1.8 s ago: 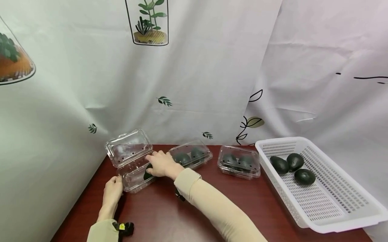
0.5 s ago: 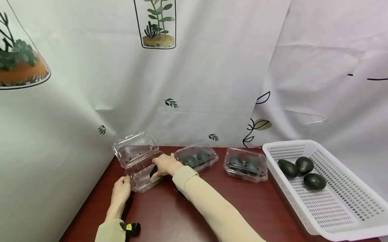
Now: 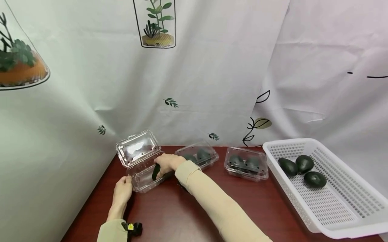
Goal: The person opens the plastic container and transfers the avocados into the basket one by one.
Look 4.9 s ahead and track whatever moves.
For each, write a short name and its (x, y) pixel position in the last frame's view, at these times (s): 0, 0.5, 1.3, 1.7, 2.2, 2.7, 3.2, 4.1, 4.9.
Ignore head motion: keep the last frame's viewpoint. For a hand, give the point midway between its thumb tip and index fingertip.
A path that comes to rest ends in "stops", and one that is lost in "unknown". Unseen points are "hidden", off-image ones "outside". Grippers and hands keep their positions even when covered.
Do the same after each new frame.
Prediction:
dark green avocado: (159, 171) (158, 171) (159, 159) (174, 147) (211, 138) (251, 134) (277, 141) (302, 175) (299, 181)
right hand: (151, 174) (152, 174) (153, 160) (168, 150) (206, 139) (247, 135) (275, 142) (299, 178) (292, 185)

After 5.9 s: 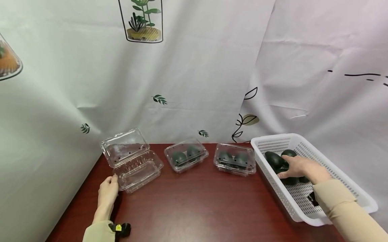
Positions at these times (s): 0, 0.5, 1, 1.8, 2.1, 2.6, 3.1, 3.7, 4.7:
left hand: (110, 181) (100, 177) (112, 165) (163, 166) (167, 165) stops

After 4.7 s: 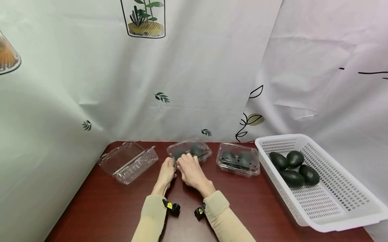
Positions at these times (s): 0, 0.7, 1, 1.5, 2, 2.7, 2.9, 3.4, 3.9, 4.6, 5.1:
right hand: (174, 168) (176, 163) (176, 167) (199, 164) (197, 158) (198, 150) (196, 147) (193, 132) (189, 121) (191, 121) (182, 137)

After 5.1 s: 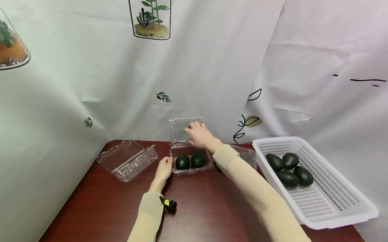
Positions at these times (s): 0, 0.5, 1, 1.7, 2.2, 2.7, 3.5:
dark green avocado: (182, 162) (182, 162) (182, 163) (181, 161) (188, 154) (209, 142) (261, 140)
right hand: (182, 136) (180, 160) (178, 163) (179, 162) (185, 155) (207, 145) (260, 142)

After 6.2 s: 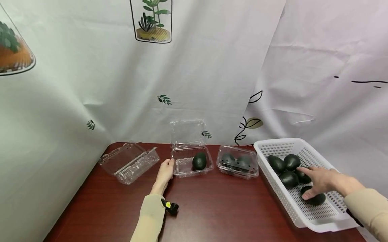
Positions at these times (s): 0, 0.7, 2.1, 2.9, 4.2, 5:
dark green avocado: (199, 161) (199, 161) (197, 162) (194, 162) (217, 142) (265, 136)
right hand: (303, 184) (254, 151) (192, 163) (186, 166) (210, 145) (259, 138)

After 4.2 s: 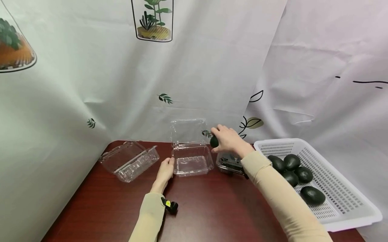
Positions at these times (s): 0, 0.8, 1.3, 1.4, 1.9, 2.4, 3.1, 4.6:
dark green avocado: (217, 141) (265, 136) (283, 148) (285, 149) (285, 155) (287, 158) hidden (295, 160)
left hand: (170, 163) (170, 163) (170, 163) (170, 163) (170, 163) (169, 163) (165, 156) (211, 150)
right hand: (210, 144) (259, 138) (278, 151) (280, 153) (281, 157) (283, 159) (275, 150) (217, 165)

